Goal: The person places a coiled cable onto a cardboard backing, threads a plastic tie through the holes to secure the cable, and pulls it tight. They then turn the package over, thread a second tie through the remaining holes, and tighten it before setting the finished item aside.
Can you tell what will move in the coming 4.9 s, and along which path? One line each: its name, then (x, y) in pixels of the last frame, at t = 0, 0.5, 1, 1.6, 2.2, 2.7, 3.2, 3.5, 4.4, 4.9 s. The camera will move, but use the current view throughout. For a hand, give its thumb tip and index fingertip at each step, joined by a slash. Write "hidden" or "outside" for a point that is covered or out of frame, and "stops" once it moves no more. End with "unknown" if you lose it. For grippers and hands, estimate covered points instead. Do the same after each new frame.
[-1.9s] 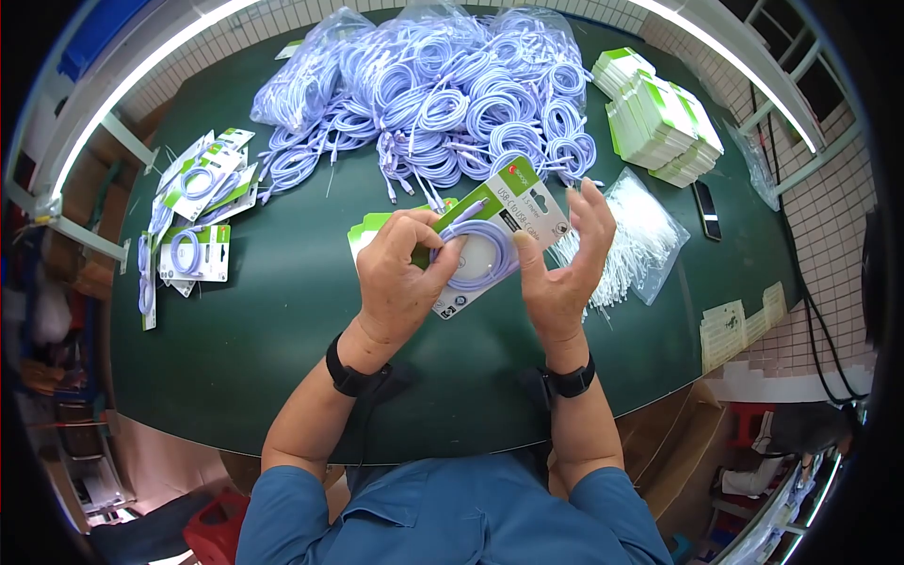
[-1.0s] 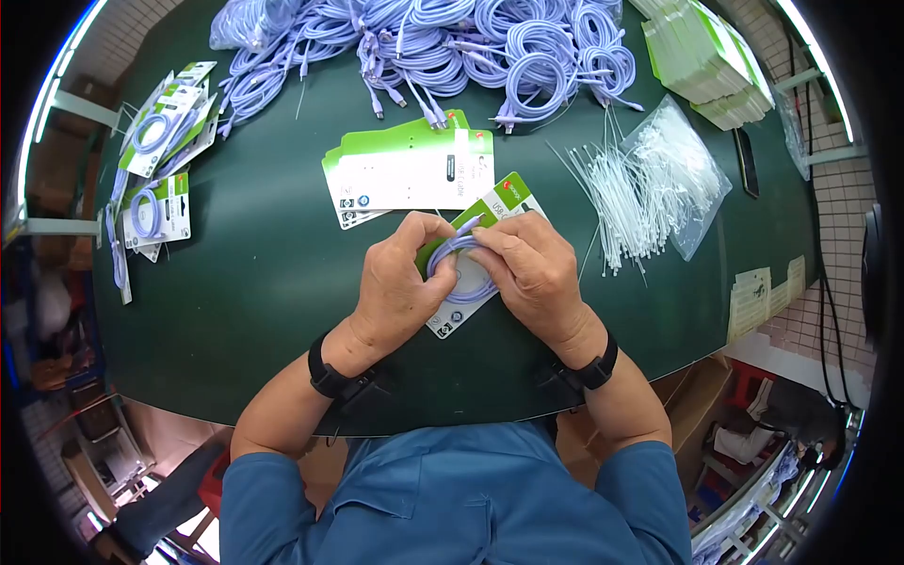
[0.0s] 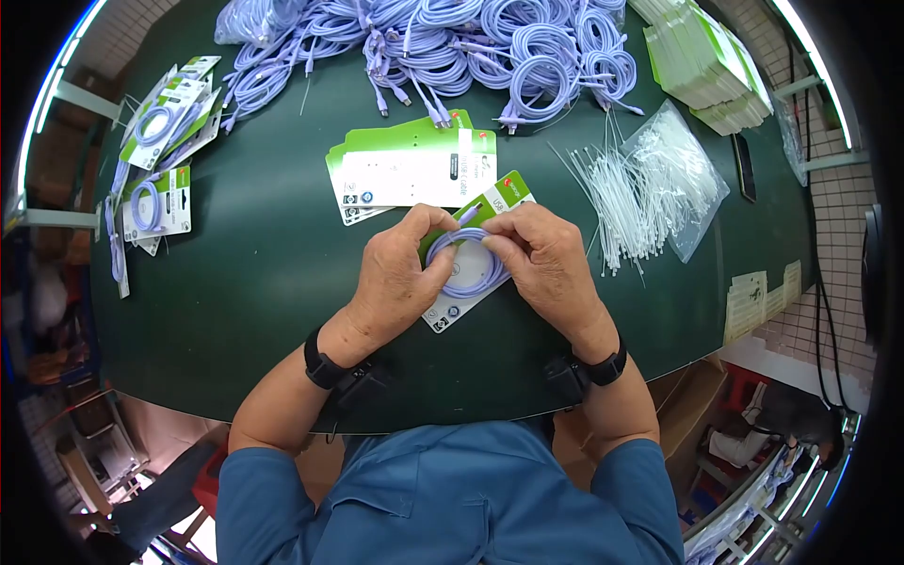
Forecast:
purple cable packaged on a card: (468, 257) (470, 260) (467, 260) (470, 255) (477, 261) (475, 262) (469, 265) (469, 270) (491, 185) (478, 195)
left hand: (451, 246)/(450, 225) (456, 250)/(446, 233) (461, 248)/(452, 233) (457, 252)/(444, 239) (456, 267)/(447, 246) (454, 259)/(445, 243) (452, 256)/(441, 246) (451, 253)/(440, 247) (468, 195)/(467, 142) (476, 200)/(478, 183)
right hand: (489, 241)/(490, 228) (490, 232)/(488, 225) (481, 231)/(481, 229) (487, 229)/(488, 224) (487, 230)/(490, 226) (487, 229)/(489, 228) (478, 234)/(480, 234) (464, 240)/(463, 235) (510, 203)/(501, 165) (490, 213)/(497, 191)

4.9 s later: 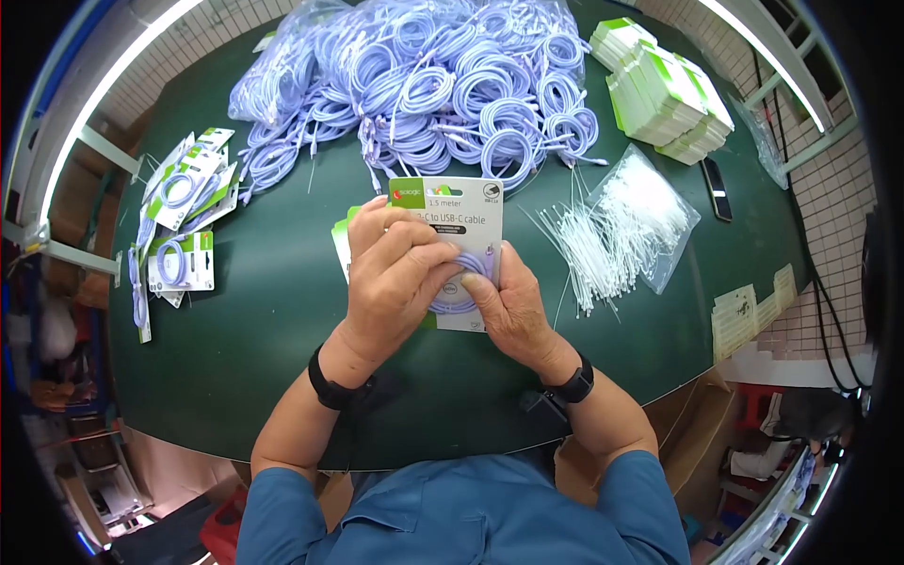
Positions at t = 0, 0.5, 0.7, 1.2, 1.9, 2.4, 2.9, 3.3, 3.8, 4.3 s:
left hand: (450, 263)/(447, 250) (457, 263)/(457, 252) (460, 263)/(468, 246) (461, 272)/(471, 259) (453, 258)/(459, 246) (451, 256)/(455, 241) (455, 255)/(447, 238) (466, 264)/(464, 249) (463, 265)/(464, 240) (445, 272)/(447, 253)
right hand: (461, 273)/(467, 255) (463, 276)/(469, 253) (459, 276)/(461, 252) (461, 276)/(460, 253) (472, 263)/(466, 249) (475, 259)/(471, 249) (484, 255)/(477, 241) (478, 261)/(470, 249) (476, 259)/(466, 245) (489, 251)/(471, 240)

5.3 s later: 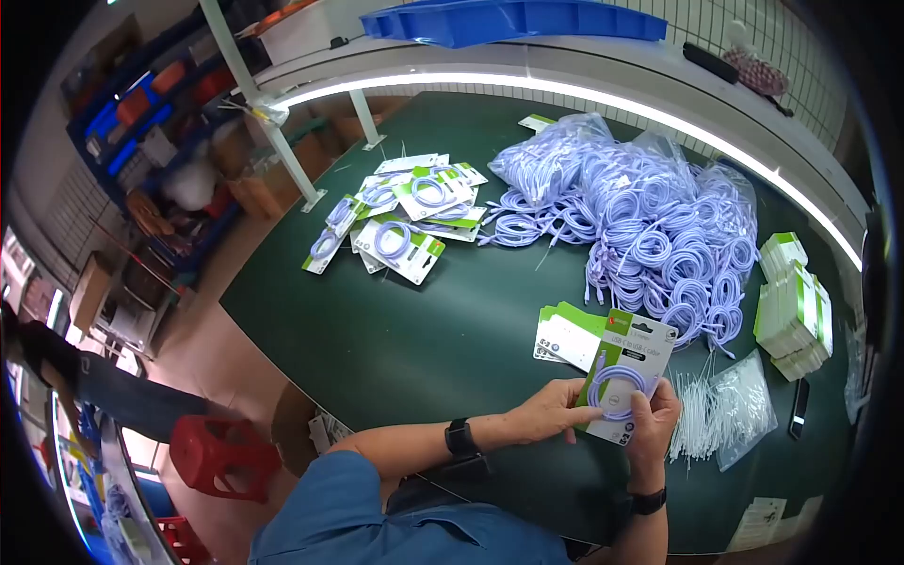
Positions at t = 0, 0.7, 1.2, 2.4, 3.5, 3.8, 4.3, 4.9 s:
purple cable packaged on a card: (624, 380) (401, 163) hidden hidden hidden hidden hidden hidden
coiled purple USB cable: (684, 322) (684, 322) (684, 322) (636, 292) (619, 372) (628, 366) (637, 374) (609, 382)
left hand: (600, 412)/(605, 403) (410, 191)/(416, 193) (565, 276)/(569, 270) (631, 309)/(632, 305) (599, 385)/(616, 382) (605, 405)/(626, 379) (628, 367)/(631, 386) (613, 367)/(606, 381)
right hand: (637, 390)/(635, 380) (612, 388)/(609, 386) (605, 394)/(602, 392) (637, 375)/(631, 370) (638, 391)/(638, 360) (638, 390)/(643, 360) (611, 410)/(627, 391) (623, 384)/(613, 375)

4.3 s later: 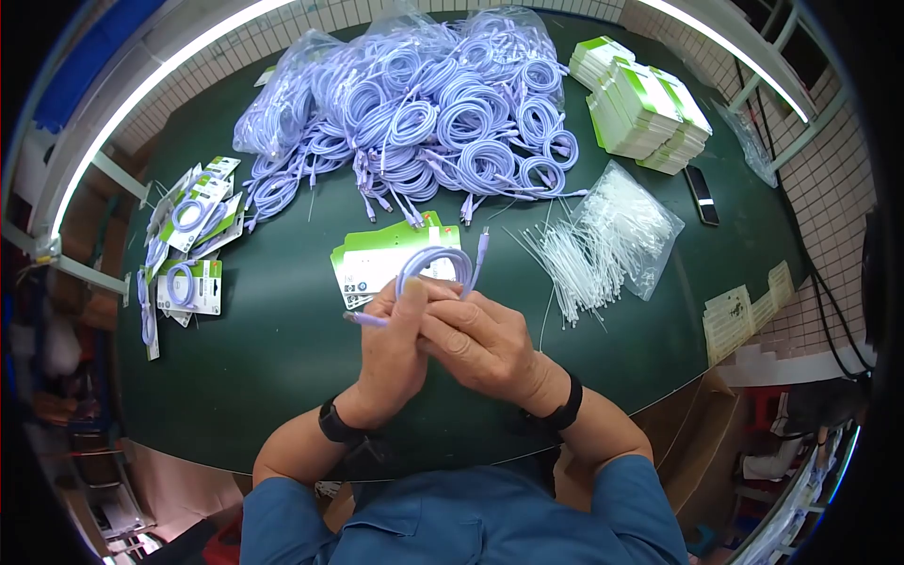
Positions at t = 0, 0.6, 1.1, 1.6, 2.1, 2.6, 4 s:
coiled purple USB cable: (434, 280) (424, 295) (423, 311) (428, 316) (426, 297) (428, 279) (428, 325)
left hand: (407, 284)/(440, 295) (414, 280)/(419, 297) (417, 300)/(423, 282) (424, 301)/(432, 287) (423, 294)/(412, 253) (474, 331)/(470, 272) (424, 367)/(433, 360)
right hand: (428, 337)/(423, 313) (439, 291)/(428, 284) (432, 302)/(433, 310) (435, 308)/(447, 320) (441, 292)/(445, 311) (451, 273)/(440, 283) (450, 369)/(443, 344)

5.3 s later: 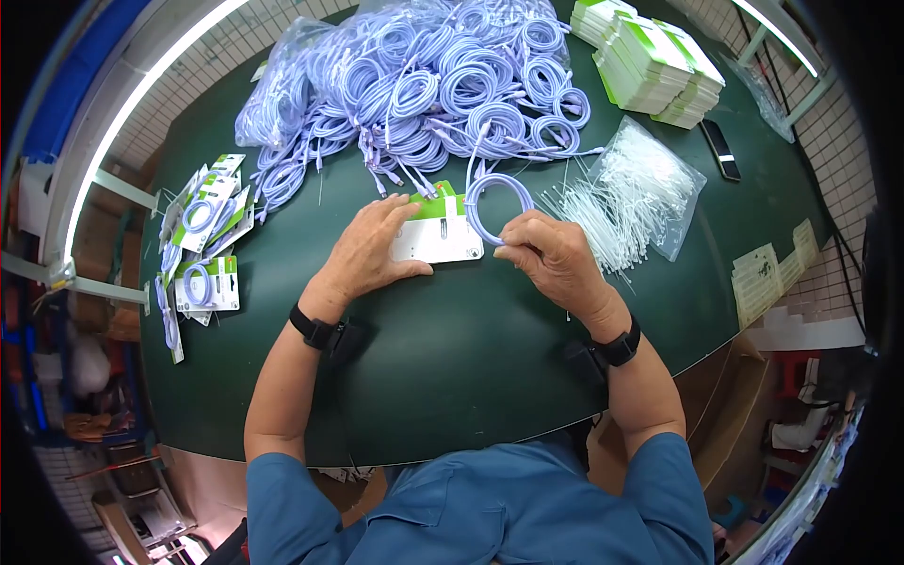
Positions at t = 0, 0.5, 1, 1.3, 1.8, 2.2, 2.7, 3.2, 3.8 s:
coiled purple USB cable: (499, 209) (512, 198) (456, 253) (466, 235) (448, 296) (436, 290) (444, 272) stops
green and white backing card: (431, 230) (426, 211) (458, 301) (443, 293) (424, 330) (442, 297) (453, 281) (447, 273) (443, 275)
left hand: (424, 268)/(416, 204) (393, 230)/(410, 209) (436, 316)/(446, 299) (444, 325)/(439, 306) (417, 335)/(441, 324) (429, 326)/(441, 306) (449, 305)/(455, 282) (433, 269)/(432, 258) (434, 267)/(432, 262)
right hand: (501, 252)/(512, 242) (510, 245)/(520, 235) (467, 287)/(473, 280) (464, 280)/(471, 271) (463, 338)/(458, 332) (462, 337)/(457, 324) (463, 321)/(465, 306) (453, 317)/(452, 303) (457, 318)/(447, 303)

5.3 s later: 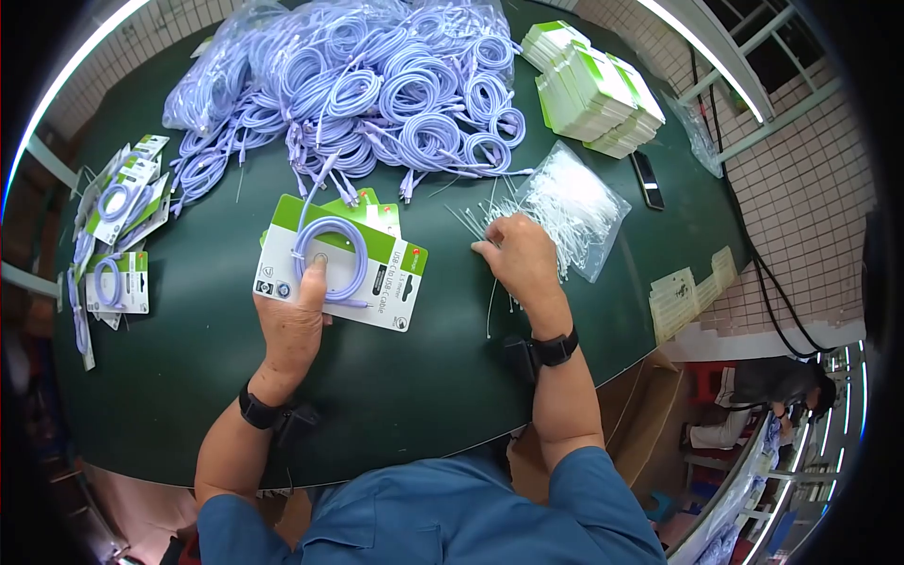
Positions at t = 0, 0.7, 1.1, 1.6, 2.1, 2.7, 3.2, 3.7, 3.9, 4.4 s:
coiled purple USB cable: (331, 258) (336, 273) (383, 344) (498, 463) (502, 485) (502, 482) (501, 478) (506, 452) (458, 388) (362, 226)
green and white backing card: (340, 264) (347, 272) (377, 328) (423, 410) (421, 427) (422, 425) (421, 423) (427, 415) (411, 384) (377, 227)
white plastic zip tie: hidden (488, 227) (481, 228) (464, 282) (450, 379) (440, 375) (431, 374) (415, 364) (402, 345) (372, 299)
left hand: (321, 261)/(310, 241) (324, 276)/(313, 259) (358, 337)/(356, 310) (397, 423)/(418, 405) (407, 440)/(428, 424) (407, 440)/(427, 426) (404, 435)/(426, 423) (414, 410)/(428, 394) (405, 388)/(414, 366) (353, 234)/(348, 223)
right hand: (486, 241)/(496, 239) (493, 227)/(492, 226) (476, 230)/(478, 227) (448, 290)/(455, 280) (421, 397)/(428, 383) (416, 390)/(421, 377) (413, 389)/(414, 378) (417, 385)/(406, 370) (431, 307)/(429, 283) (396, 316)/(393, 314)

